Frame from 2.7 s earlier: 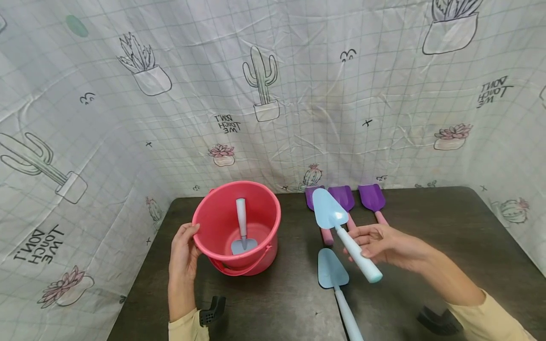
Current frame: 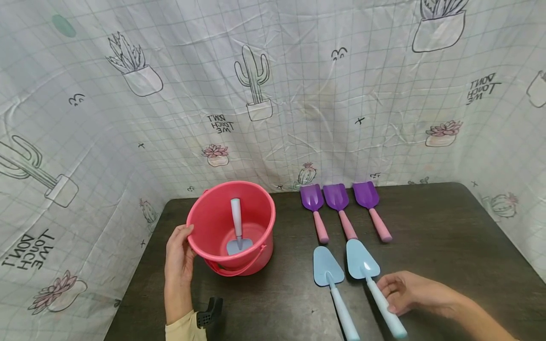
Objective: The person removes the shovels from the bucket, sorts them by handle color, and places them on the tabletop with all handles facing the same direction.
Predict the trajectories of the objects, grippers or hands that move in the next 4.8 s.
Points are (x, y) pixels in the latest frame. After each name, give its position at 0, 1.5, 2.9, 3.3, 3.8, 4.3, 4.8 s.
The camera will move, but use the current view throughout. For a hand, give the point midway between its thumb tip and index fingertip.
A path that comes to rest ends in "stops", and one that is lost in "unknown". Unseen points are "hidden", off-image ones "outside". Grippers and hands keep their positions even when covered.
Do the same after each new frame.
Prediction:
light blue toy shovel: (371, 283) (375, 288) (367, 297) stops
right hand: (391, 298) (388, 300) (386, 273) (383, 270) (375, 262) (356, 245) (337, 235)

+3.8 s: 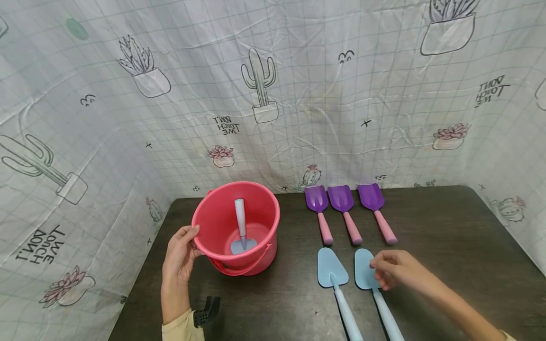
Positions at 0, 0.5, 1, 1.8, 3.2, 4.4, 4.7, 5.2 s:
right hand: (379, 265) (361, 248) (341, 237) (324, 230) (286, 219) (257, 206) (251, 204) (245, 207)

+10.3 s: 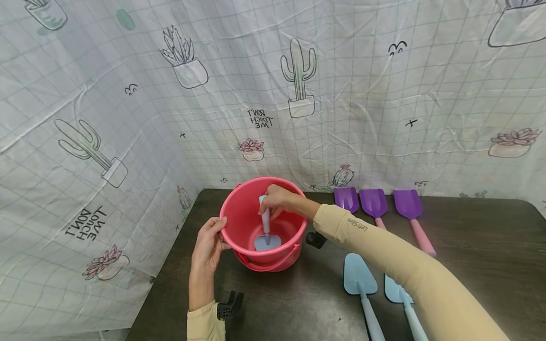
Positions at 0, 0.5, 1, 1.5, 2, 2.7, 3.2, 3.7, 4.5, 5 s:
light blue toy shovel: (266, 229) (265, 230) (265, 227) (263, 224) (264, 218) (262, 210) (268, 203) (278, 197) (328, 189) (348, 203)
right hand: (270, 211) (272, 212) (277, 209) (277, 208) (276, 210) (281, 209) (285, 209) (297, 206) (348, 201) (371, 217)

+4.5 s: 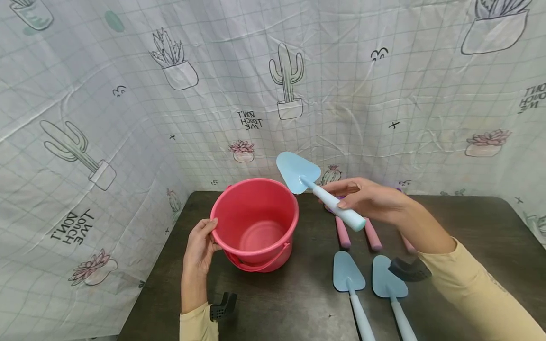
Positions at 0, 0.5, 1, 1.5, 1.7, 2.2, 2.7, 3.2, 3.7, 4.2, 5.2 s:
light blue toy shovel: (316, 189) (335, 201) (356, 229) (363, 232) (368, 235) (381, 239) (389, 241) (397, 244) (403, 247) (407, 249) (426, 261)
right hand: (335, 199) (357, 214) (379, 242) (386, 241) (390, 242) (398, 247) (403, 251) (414, 252) (424, 254) (425, 256) (444, 270)

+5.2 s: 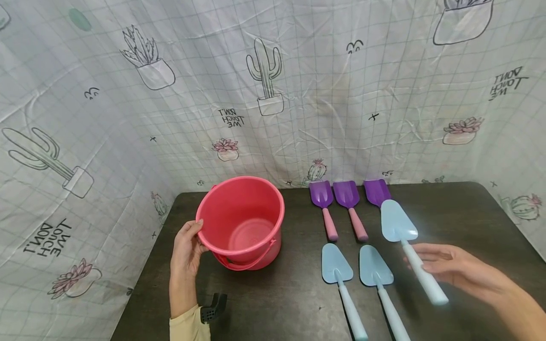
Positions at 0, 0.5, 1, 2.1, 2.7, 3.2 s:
light blue toy shovel: (408, 248) (415, 253) (424, 264) (429, 291) stops
right hand: (424, 255) (432, 260) (438, 271) (442, 296) (440, 298) (440, 302)

